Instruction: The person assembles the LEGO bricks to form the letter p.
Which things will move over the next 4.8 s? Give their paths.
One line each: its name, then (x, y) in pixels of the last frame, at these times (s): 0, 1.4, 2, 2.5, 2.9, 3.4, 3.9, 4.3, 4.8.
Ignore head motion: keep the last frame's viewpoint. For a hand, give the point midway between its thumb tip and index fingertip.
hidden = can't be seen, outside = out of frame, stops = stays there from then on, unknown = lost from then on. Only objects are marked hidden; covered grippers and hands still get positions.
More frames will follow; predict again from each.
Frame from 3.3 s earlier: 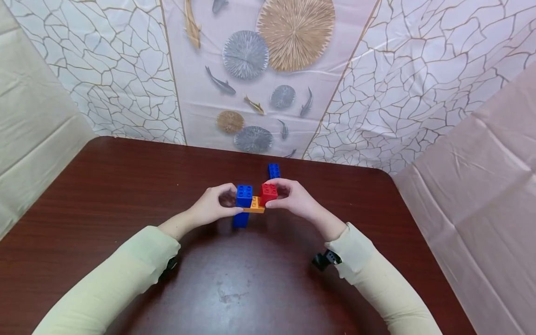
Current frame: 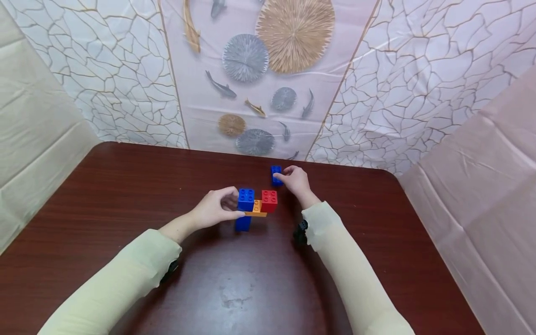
blue and orange LEGO assembly: (247, 210) (249, 214) (253, 212) (254, 212) stops
red square LEGO brick: (270, 200) (272, 205) (276, 203) (276, 203) (281, 203) (281, 205) stops
long blue LEGO brick: (276, 175) (287, 174) (291, 172) (290, 172) (283, 172) (272, 182) (269, 189) stops
left hand: (248, 208) (251, 211) (256, 209) (260, 209) (263, 207) unknown
right hand: (285, 173) (295, 172) (303, 170) (302, 172) (295, 172) (283, 181) (279, 188) (278, 190) (268, 189)

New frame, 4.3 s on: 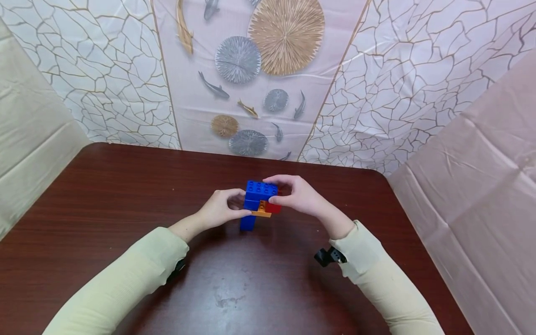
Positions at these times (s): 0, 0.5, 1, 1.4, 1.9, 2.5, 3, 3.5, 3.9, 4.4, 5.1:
blue and orange LEGO assembly: (252, 211) (251, 211) (251, 211) (252, 211) (251, 211) (251, 211) (252, 211) (252, 212) (252, 212) (257, 203) (264, 198)
red square LEGO brick: (274, 207) (273, 207) (272, 209) (273, 207) (271, 207) (272, 209) (273, 207) (273, 207) (272, 207) (281, 195) (285, 183)
long blue LEGO brick: (262, 190) (262, 190) (261, 190) (262, 191) (261, 191) (260, 190) (261, 191) (261, 191) (261, 191) (270, 176) (271, 169)
left hand: (258, 205) (258, 206) (257, 206) (257, 206) (257, 206) (258, 207) (257, 206) (257, 207) (255, 215) (259, 214) (264, 215)
right hand: (271, 189) (261, 188) (261, 190) (273, 191) (269, 191) (256, 190) (266, 190) (269, 191) (268, 190) (282, 176) (285, 167)

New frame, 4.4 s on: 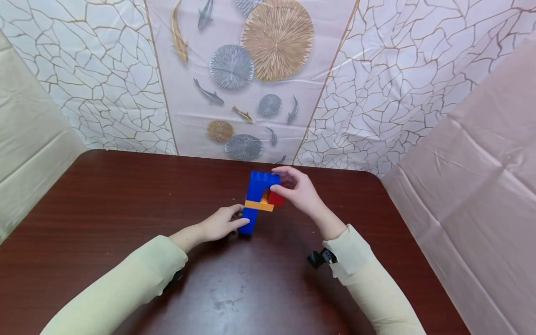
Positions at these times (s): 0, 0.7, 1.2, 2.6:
red square LEGO brick: (276, 197) (280, 186) (275, 192) (269, 201)
long blue LEGO brick: (265, 179) (266, 172) (264, 179) (259, 192)
left hand: (255, 216) (260, 217) (258, 224) (256, 229)
right hand: (276, 178) (280, 170) (277, 178) (273, 191)

